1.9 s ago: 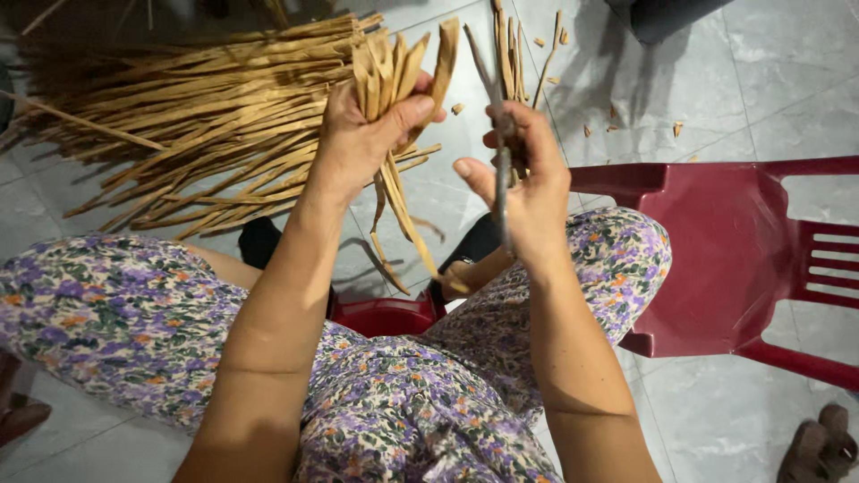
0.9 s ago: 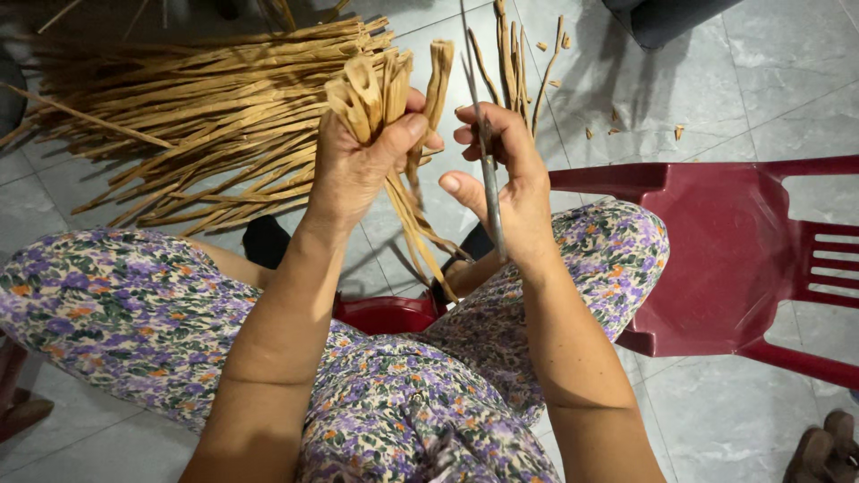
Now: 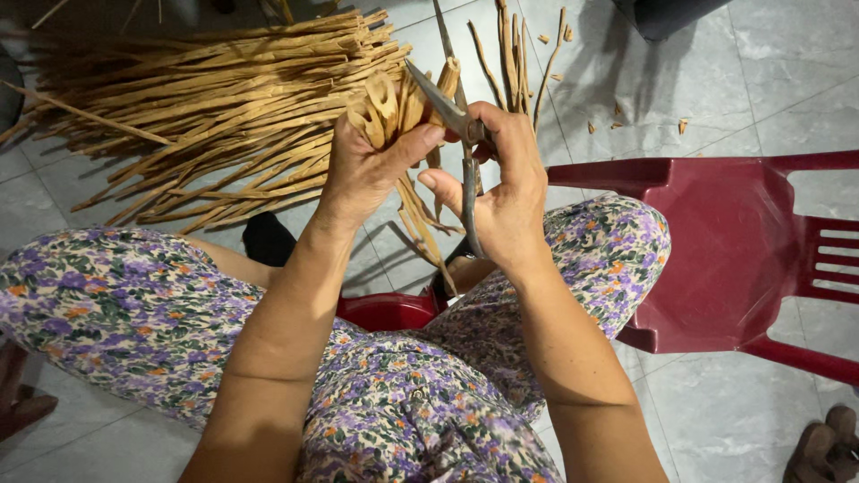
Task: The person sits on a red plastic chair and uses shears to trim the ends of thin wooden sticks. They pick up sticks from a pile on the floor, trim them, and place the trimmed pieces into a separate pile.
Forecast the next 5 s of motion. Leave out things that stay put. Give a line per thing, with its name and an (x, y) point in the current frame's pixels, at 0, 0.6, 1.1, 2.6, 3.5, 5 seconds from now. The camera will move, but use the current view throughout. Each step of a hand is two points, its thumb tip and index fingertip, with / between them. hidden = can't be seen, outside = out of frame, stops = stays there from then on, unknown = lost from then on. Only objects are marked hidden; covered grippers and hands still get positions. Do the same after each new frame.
large metal shears: (468, 134) (468, 134) (465, 139) (552, 118) (533, 116) (474, 139)
thick bundle of tan sticks: (397, 145) (402, 144) (396, 141) (343, 147) (383, 101) (402, 146)
left hand: (432, 136)/(431, 115) (436, 129)/(439, 112) (431, 120)/(434, 111) (379, 131)/(374, 114) (417, 79)/(421, 70) (442, 134)/(440, 117)
right hand: (416, 175)/(469, 113) (420, 170)/(466, 115) (422, 165)/(451, 119) (523, 129)/(528, 124) (485, 138)/(511, 101) (424, 173)/(468, 126)

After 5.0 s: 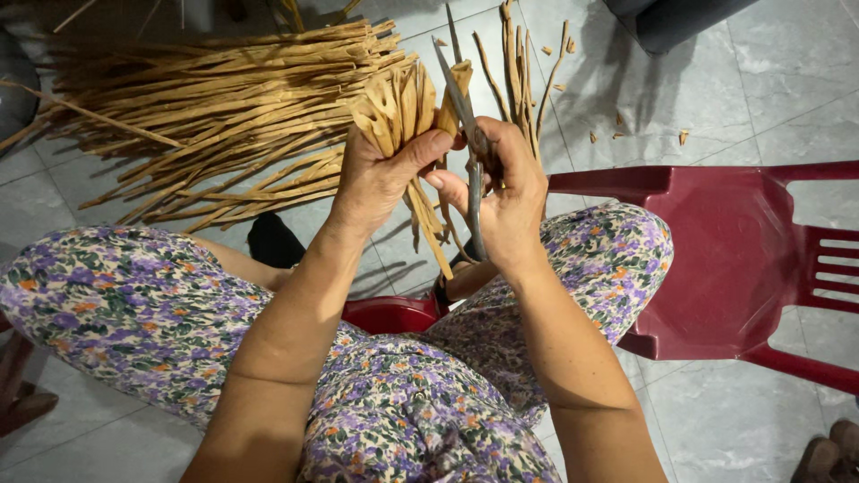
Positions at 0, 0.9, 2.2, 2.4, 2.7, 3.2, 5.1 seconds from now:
large metal shears: (475, 145) (557, 126) (569, 111) (582, 113) (567, 127) (474, 149) (580, 131)
thick bundle of tan sticks: (405, 150) (310, 143) (403, 131) (414, 154) (421, 173) (389, 155) (323, 139)
left hand: (444, 139)/(443, 123) (336, 76)/(319, 82) (432, 122)/(430, 117) (449, 155)/(445, 144) (458, 175)/(455, 152) (426, 134)/(418, 114) (380, 103)/(377, 101)
right hand: (427, 176)/(469, 132) (522, 136)/(528, 132) (508, 134)/(548, 94) (507, 137)/(554, 94) (489, 153)/(531, 109) (428, 197)/(465, 124) (548, 151)/(549, 135)

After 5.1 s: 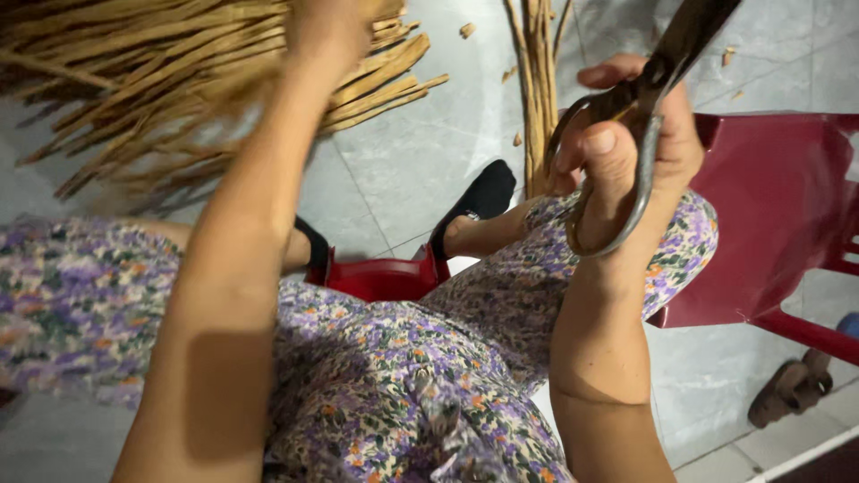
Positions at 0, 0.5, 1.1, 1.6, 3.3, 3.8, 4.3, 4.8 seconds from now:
large metal shears: (647, 94) (636, 59) (678, 50) (613, 105) (484, 95) (843, 111) (846, 287) outside
thick bundle of tan sticks: (289, 67) (343, 60) hidden (466, 331) (344, 370) (631, 229) (748, 172) (587, 166)
left hand: (357, 14)/(352, 10) (376, 89)/(365, 66) (427, 111)/(424, 89) (486, 166)/(485, 123) (435, 116)/(422, 79) unknown
right hand: (600, 131)/(594, 89) (593, 87)/(583, 72) (555, 98)/(637, 14) (492, 135)/(570, 84) (428, 145)/(460, 89) (856, 125)/(783, 85) outside outside/(842, 306)

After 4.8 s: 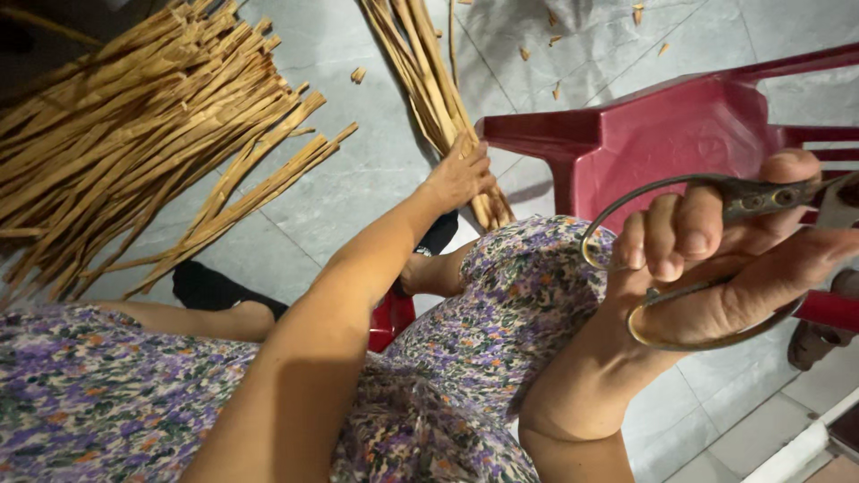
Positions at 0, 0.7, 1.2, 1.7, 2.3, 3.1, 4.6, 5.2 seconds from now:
large metal shears: (785, 208) (734, 132) (624, 67) (523, 11) (417, 3) outside (319, 115) (310, 129)
thick bundle of tan sticks: (450, 127) (372, 135) stops
small bunch of tan sticks: (275, 181) (275, 181) (283, 172) (254, 101) (241, 117) (188, 104) (276, 172) (282, 175)
left hand: (484, 183)/(494, 176) (314, 146)/(304, 135) (300, 142)/(299, 130) (262, 104)/(250, 97) (271, 165)/(246, 132) (195, 122)/(203, 83) (247, 137)/(223, 126) (258, 141)/(237, 131)
right hand: (838, 261)/(762, 196) (803, 160)/(694, 138) (623, 97)/(560, 72) (490, 40)/(473, 9) (341, 75)/outside (358, 21)/outside (286, 201)/(302, 76) (283, 208)/(300, 103)

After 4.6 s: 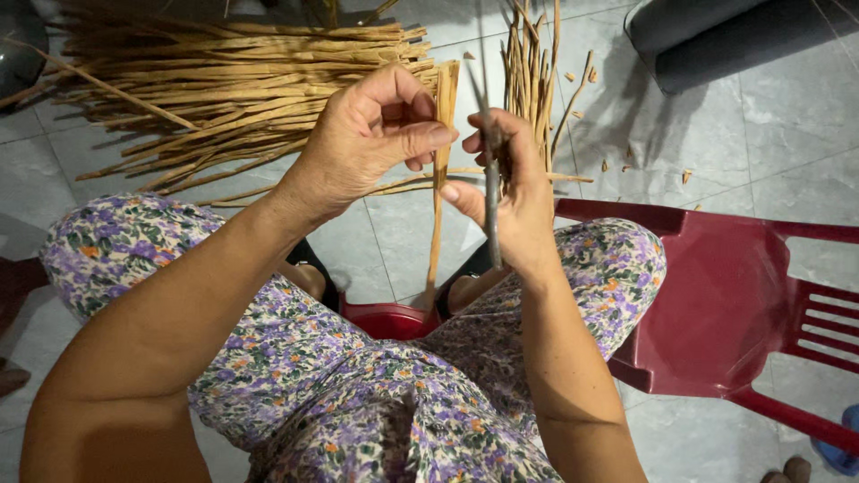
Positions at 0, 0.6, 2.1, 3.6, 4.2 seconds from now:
large metal shears: (489, 145) (472, 151) (750, 209) (479, 176) (474, 200)
small bunch of tan sticks: (442, 168) (443, 171) (424, 210) (388, 196) (397, 212)
left hand: (444, 136)/(429, 123) (447, 142)/(433, 130) (479, 178)/(479, 169) (441, 168)/(430, 155) (428, 190)/(439, 179)
right hand: (437, 190)/(482, 118) (423, 196)/(470, 133) (764, 234)/(702, 209) (436, 204)/(470, 161) (434, 249)/(462, 182)

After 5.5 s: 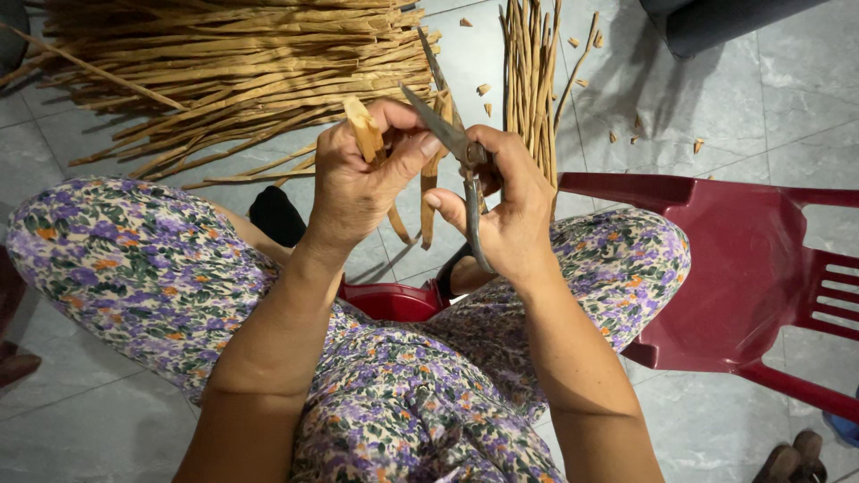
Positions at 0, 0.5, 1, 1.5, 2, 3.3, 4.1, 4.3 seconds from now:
large metal shears: (470, 158) (462, 158) (566, 128) (597, 113) (582, 128) (510, 139) (583, 128) (587, 125)
small bunch of tan sticks: (385, 172) (386, 159) (353, 132) (368, 191) (429, 130) (425, 152) (363, 160) (363, 160)
left hand: (433, 141)/(430, 136) (424, 126)/(416, 125) (388, 84)/(362, 76) (404, 173)/(400, 161) (472, 91)/(478, 91) (460, 114)/(463, 117) (378, 135)/(376, 122) (383, 139)/(378, 127)
right hand: (422, 196)/(470, 136) (423, 191)/(452, 146) (535, 151)/(537, 133) (567, 128)/(561, 120) (534, 141)/(565, 111) (467, 166)/(498, 132) (549, 143)/(553, 131) (551, 141)/(558, 124)

